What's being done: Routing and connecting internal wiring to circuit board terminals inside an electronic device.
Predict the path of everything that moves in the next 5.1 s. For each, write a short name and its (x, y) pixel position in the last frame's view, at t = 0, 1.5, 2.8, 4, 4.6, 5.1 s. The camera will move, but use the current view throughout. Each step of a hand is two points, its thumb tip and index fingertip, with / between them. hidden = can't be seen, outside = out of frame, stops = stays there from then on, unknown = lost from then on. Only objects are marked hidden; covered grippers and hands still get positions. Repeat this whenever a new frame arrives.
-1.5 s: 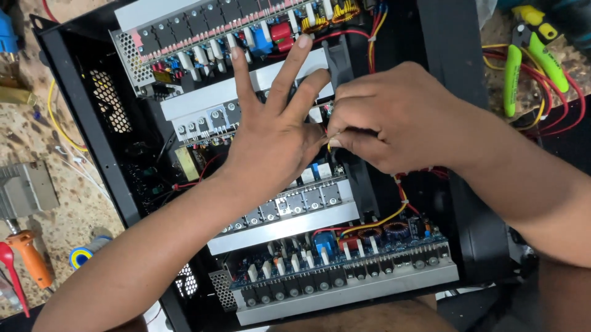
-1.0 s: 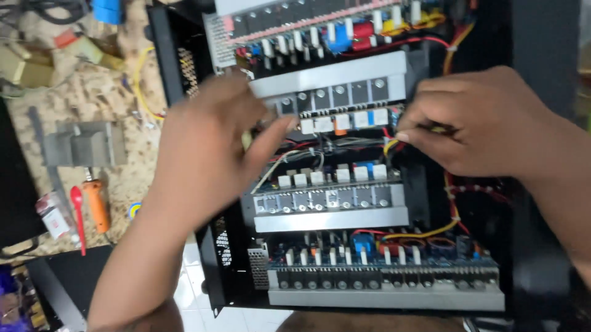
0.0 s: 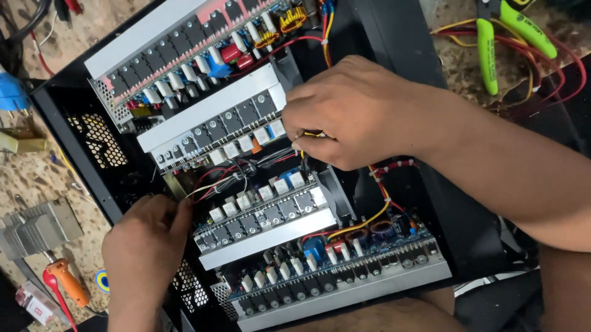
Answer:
red and yellow wire bundle: (306, 146) (320, 135) (313, 137) (306, 139) (303, 150) (322, 129)
thin white wire: (207, 188) hidden hidden (195, 199) stops
left hand: (187, 203)/(174, 229) (262, 161)/(271, 164) (253, 165)/(270, 166) (292, 149)/(279, 165) (287, 153)/(274, 164) (283, 152)/(273, 164)
right hand: (301, 135)/(313, 139) (354, 151)/(372, 166) (360, 156)/(358, 166) (325, 141)/(326, 148) (312, 136)/(324, 138) (380, 97)/(392, 108)

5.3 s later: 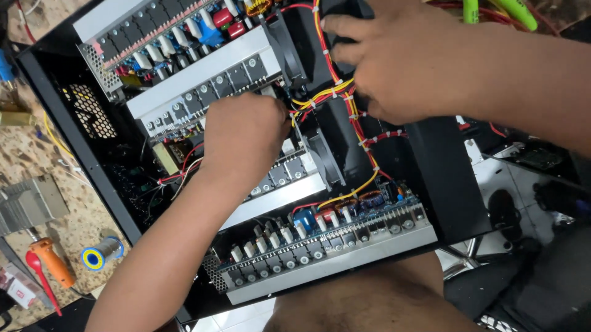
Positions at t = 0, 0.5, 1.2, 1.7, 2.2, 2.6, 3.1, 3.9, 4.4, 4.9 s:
red and yellow wire bundle: (314, 101) (309, 100) (290, 117) (293, 119) (294, 117) (306, 103) (298, 105) (288, 109) (301, 92) (301, 99)
left hand: (267, 125)/(263, 140) (249, 128)/(260, 140) (282, 123)/(269, 135) (281, 118)/(268, 140) (283, 119)/(266, 135) (259, 132)/(269, 135) (263, 117)/(264, 119) (245, 116)/(260, 138) (253, 107)/(260, 124) (268, 107)/(263, 134)
right hand: (370, 104)/(377, 85) (366, 111)/(380, 79) (320, 105)/(297, 119) (299, 102)/(320, 105) (301, 99)/(314, 102) (348, 117)/(326, 120) (330, 117)/(319, 118) (330, 114)/(333, 110) (334, 94)/(330, 92) (334, 100)/(328, 113)

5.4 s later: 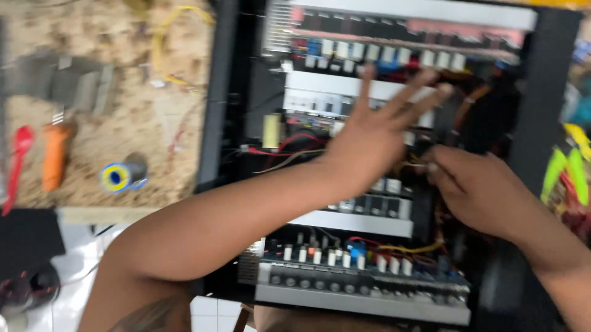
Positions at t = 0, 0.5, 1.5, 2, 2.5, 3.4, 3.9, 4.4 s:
green-handled wire cutters: (565, 170) (565, 170) (565, 170) hidden hidden (401, 172) (404, 172) (396, 174)
red and yellow wire bundle: (414, 164) (399, 168) hidden hidden (396, 158) hidden hidden hidden
left hand: (386, 139)/(402, 159) (377, 141)/(387, 155) (433, 195)/(454, 178) (555, 316)/(566, 308) (386, 156)/(375, 160) (389, 136)/(393, 151) (393, 136)/(393, 153) (397, 142)/(394, 148)
right hand: (432, 172)/(428, 171) (427, 173)/(407, 179) (537, 192)/(565, 181) unknown

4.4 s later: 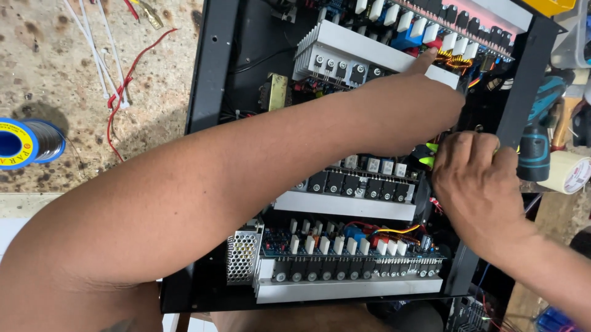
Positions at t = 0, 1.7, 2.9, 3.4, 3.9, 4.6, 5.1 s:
green-handled wire cutters: (428, 155) hidden (500, 126) (496, 145) stops
left hand: (418, 123)/(417, 129) (52, 219)/(47, 214) unknown
right hand: (467, 152)/(468, 154) (471, 90)/(462, 81) (504, 134)/(518, 130) (500, 202)/(485, 191) (432, 177)/(427, 177) (425, 204)/(422, 203) (427, 206)/(420, 205)

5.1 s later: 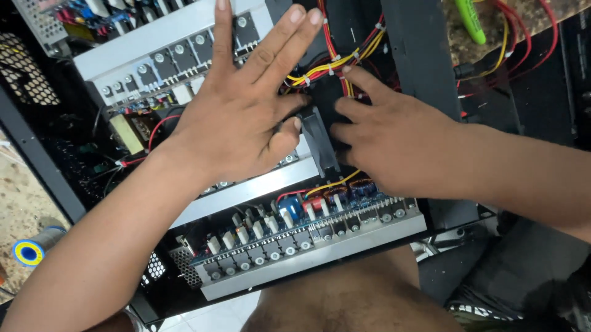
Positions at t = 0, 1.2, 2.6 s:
left hand: (306, 116)/(311, 100) (311, 116)/(311, 100) (211, 55)/(267, 76)
right hand: (364, 158)/(360, 158) (354, 130)/(346, 120) (357, 116)/(320, 89)

